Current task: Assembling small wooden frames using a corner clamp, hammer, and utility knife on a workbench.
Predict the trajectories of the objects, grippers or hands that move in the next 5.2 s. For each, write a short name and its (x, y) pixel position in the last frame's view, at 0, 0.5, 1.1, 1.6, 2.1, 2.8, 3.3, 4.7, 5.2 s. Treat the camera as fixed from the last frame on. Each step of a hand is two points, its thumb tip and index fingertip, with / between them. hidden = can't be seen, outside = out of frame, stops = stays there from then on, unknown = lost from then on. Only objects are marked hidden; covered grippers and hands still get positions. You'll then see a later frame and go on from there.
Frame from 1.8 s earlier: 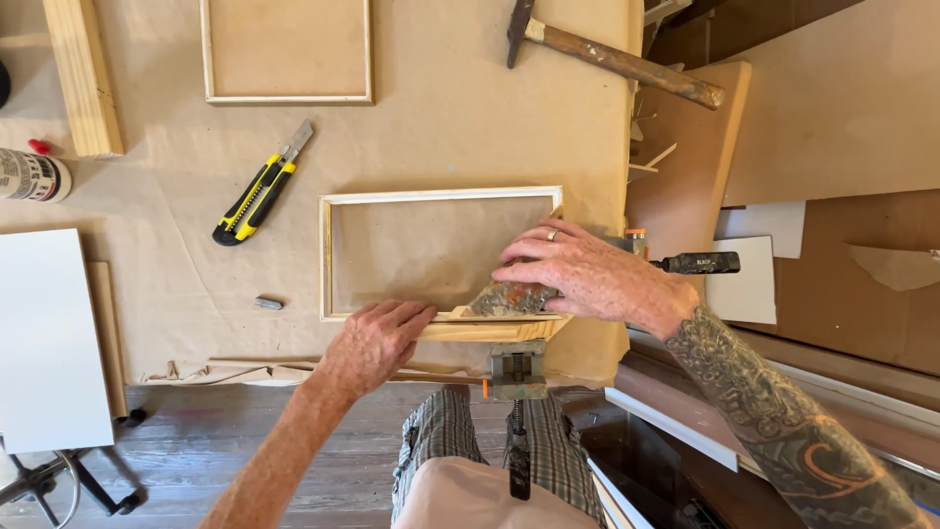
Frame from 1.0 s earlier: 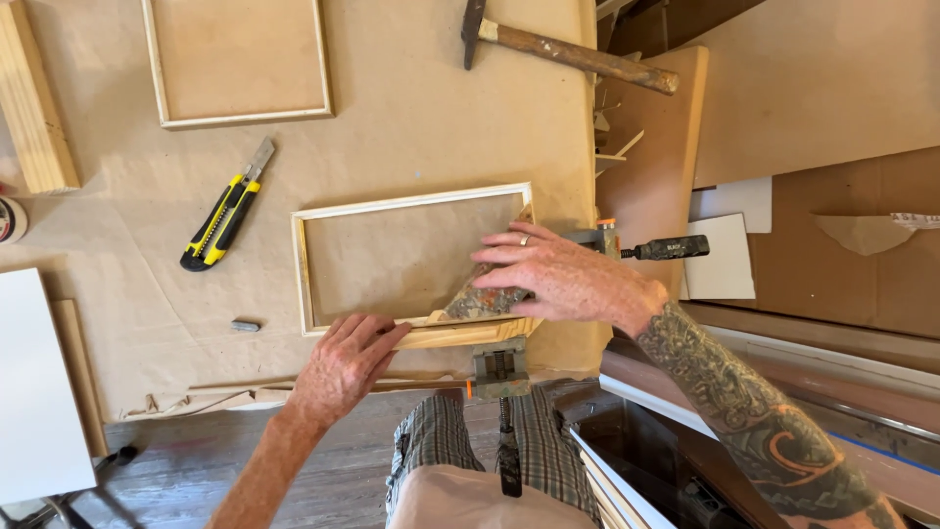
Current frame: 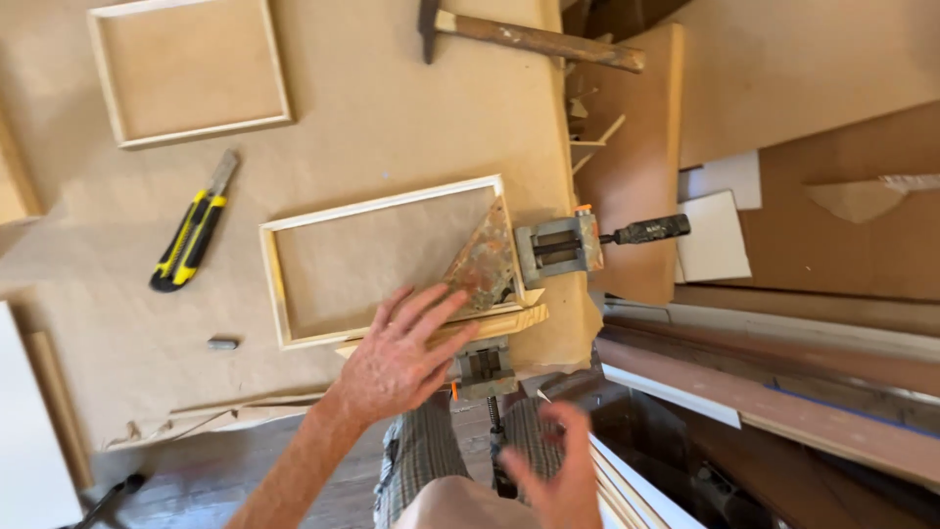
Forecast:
mitered pine wood strip: (463, 331) (450, 325) stops
left hand: (451, 368)/(476, 326) (477, 344)/(499, 321) (471, 336)/(497, 322) (473, 339)/(495, 321) (470, 339)/(497, 321) (473, 344)/(495, 324) (402, 324)/(423, 305) (396, 319)/(432, 314) (408, 291)/(415, 274)
right hand: (505, 454)/(539, 410) (488, 475)/(515, 451) (492, 472)/(502, 448) (516, 454)/(472, 469) (522, 453)/(494, 443) (497, 457)/(495, 441) (477, 346)/(499, 294) (505, 465)/(493, 461) (479, 466)/(513, 444)

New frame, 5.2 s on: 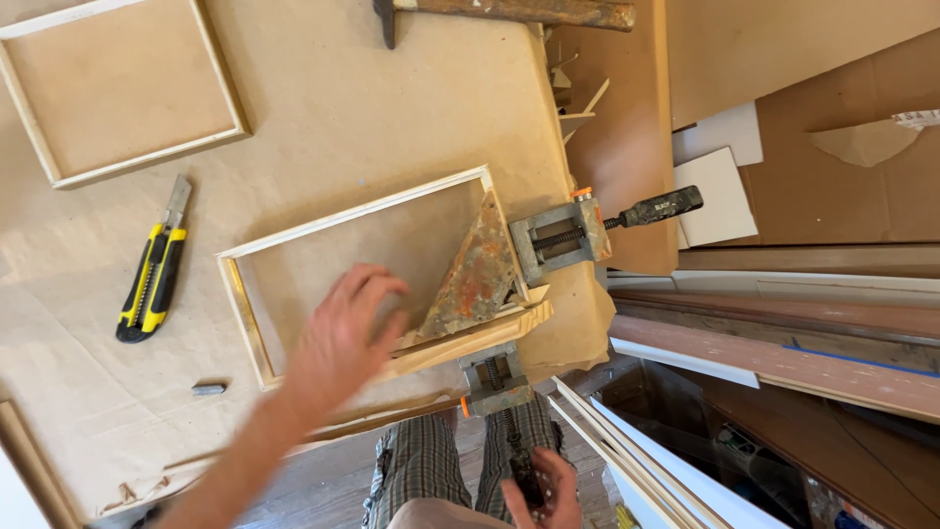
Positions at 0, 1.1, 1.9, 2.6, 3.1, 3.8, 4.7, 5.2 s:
black clamp screw handle: (526, 479) (517, 450) (528, 471) stops
left hand: (398, 313)/(402, 294) (470, 349)/(504, 330) (511, 340)/(526, 289) (516, 331)/(527, 287) (530, 324)/(529, 287) (531, 324)/(524, 288) (531, 322)/(523, 289) (537, 315)/(529, 285)
right hand: (501, 479)/(534, 448) (489, 448)/(498, 458) (498, 166)/(474, 159) (585, 222)/(548, 162) (653, 180)/(632, 205) (671, 218)/(662, 190) (647, 180)/(659, 229) (630, 234)/(643, 209)

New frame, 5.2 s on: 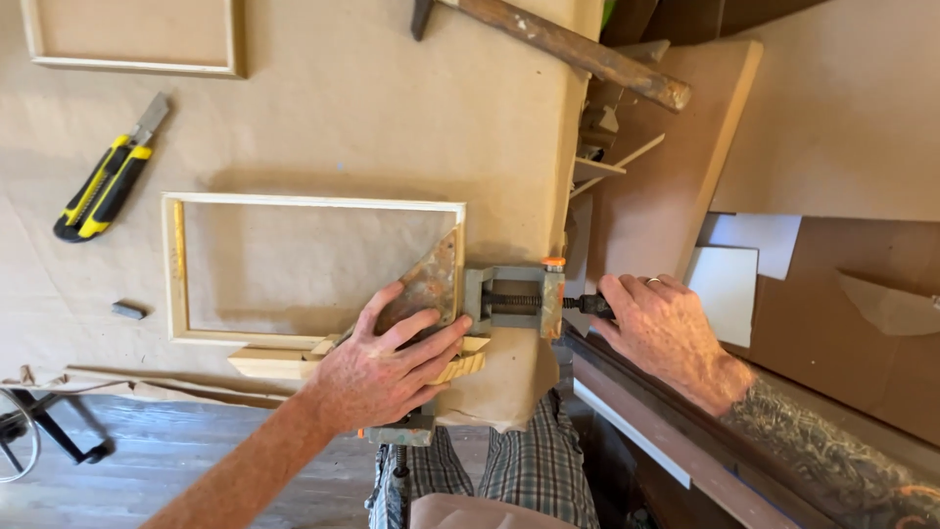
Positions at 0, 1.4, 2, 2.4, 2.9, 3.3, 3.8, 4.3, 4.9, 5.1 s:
black clamp screw handle: (614, 306) (619, 303) (592, 308) (603, 299) (612, 290) (610, 285) (607, 291) (624, 291) stops
left hand: (452, 376)/(456, 343) (450, 382)/(459, 342) (448, 377)/(457, 339) (451, 377)/(460, 339) (451, 378)/(454, 343) (449, 376)/(450, 342) (440, 381)/(449, 345) (429, 389)/(446, 339) stops
right hand: (593, 319)/(614, 301) (591, 324)/(612, 298) (493, 241)/(467, 180) (492, 239)/(446, 192) (585, 300)/(624, 300) (589, 300)/(612, 288) (564, 328)/(593, 283) (423, 464)/(400, 488) (412, 487)/(423, 461) (405, 483)/(426, 476)

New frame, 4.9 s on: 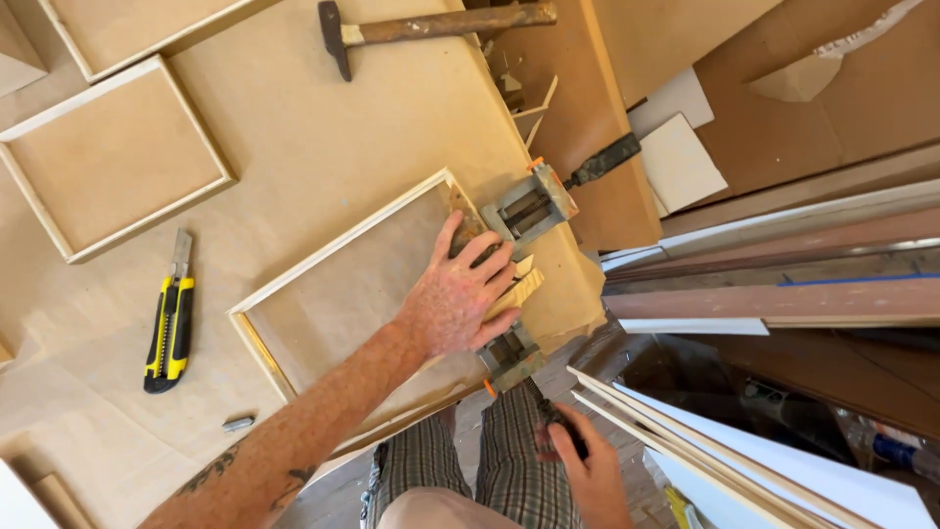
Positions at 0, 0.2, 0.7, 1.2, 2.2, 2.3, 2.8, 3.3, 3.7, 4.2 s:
black clamp screw handle: (564, 429) (560, 427) (579, 446) stops
mitered pine wood strip: (514, 294) (514, 294) (459, 339) (441, 353) (439, 352) (439, 351) (441, 351) (441, 352) (479, 332) (478, 337)
left hand: (519, 314)/(507, 271) (520, 314)/(510, 271) (418, 331)/(412, 325) (394, 365)/(407, 359) (391, 364)/(399, 354) (390, 364)/(398, 354) (387, 366)/(396, 354) (387, 365)/(396, 353) (480, 335)/(507, 296) (500, 334)/(529, 280)
right hand: (555, 427)/(548, 408) (547, 424)/(559, 410) (476, 361)/(521, 296) (486, 355)/(502, 315) stops

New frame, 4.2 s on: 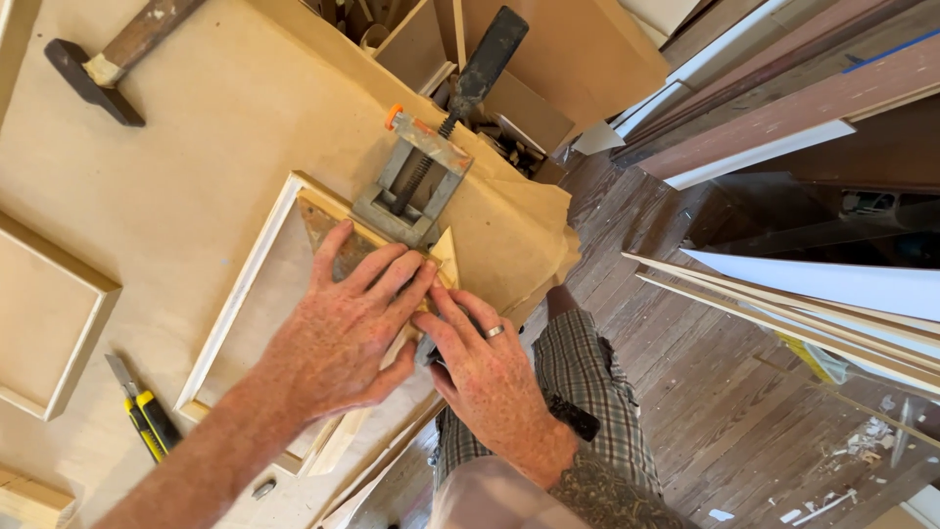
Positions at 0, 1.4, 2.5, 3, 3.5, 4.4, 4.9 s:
black clamp screw handle: (574, 417) (574, 417) (574, 417) (558, 411) (563, 407) (550, 389) (557, 411)
mitered pine wood strip: (385, 370) (382, 375) (381, 379) (383, 367) (388, 364) (445, 292) (440, 299)
left hand: (419, 347)/(427, 271) (422, 345)/(430, 266) (422, 337)/(433, 266) (418, 347)/(428, 267) (424, 344)/(433, 266) (435, 338)/(426, 284) (436, 335)/(437, 261)
right hand: (436, 364)/(419, 319) (403, 361)/(429, 307) (407, 356)/(440, 320) (556, 429)/(561, 393) (570, 386)/(536, 421) (524, 417)/(571, 422) (471, 309)/(450, 226)

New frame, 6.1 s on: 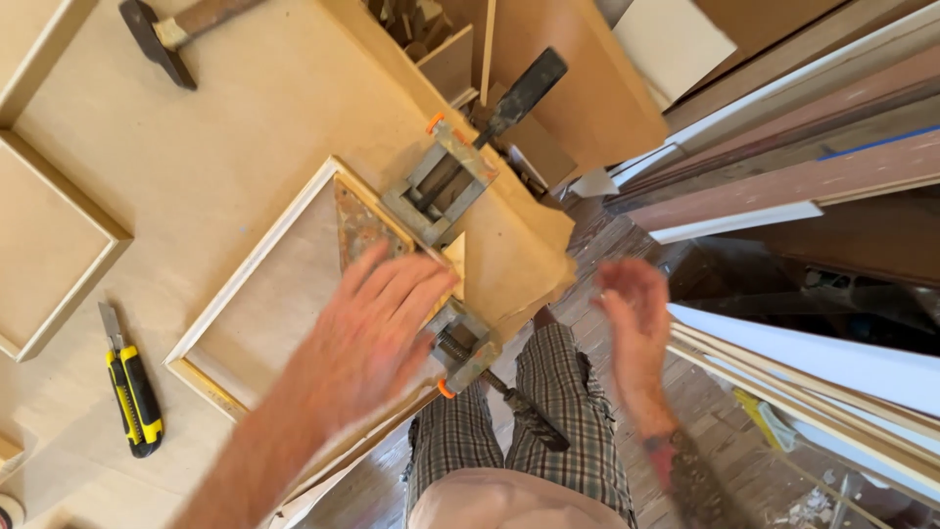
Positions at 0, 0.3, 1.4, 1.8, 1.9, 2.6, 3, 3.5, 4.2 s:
small gray strip of metal nails: (228, 464) (228, 464) (228, 464) (228, 464) (228, 464) (225, 511) outside outside outside
left hand: (435, 343)/(456, 279) (470, 489)/(435, 433) outside unknown
right hand: (606, 296)/(621, 265) (585, 311)/(527, 300) outside outside outside outside outside outside outside

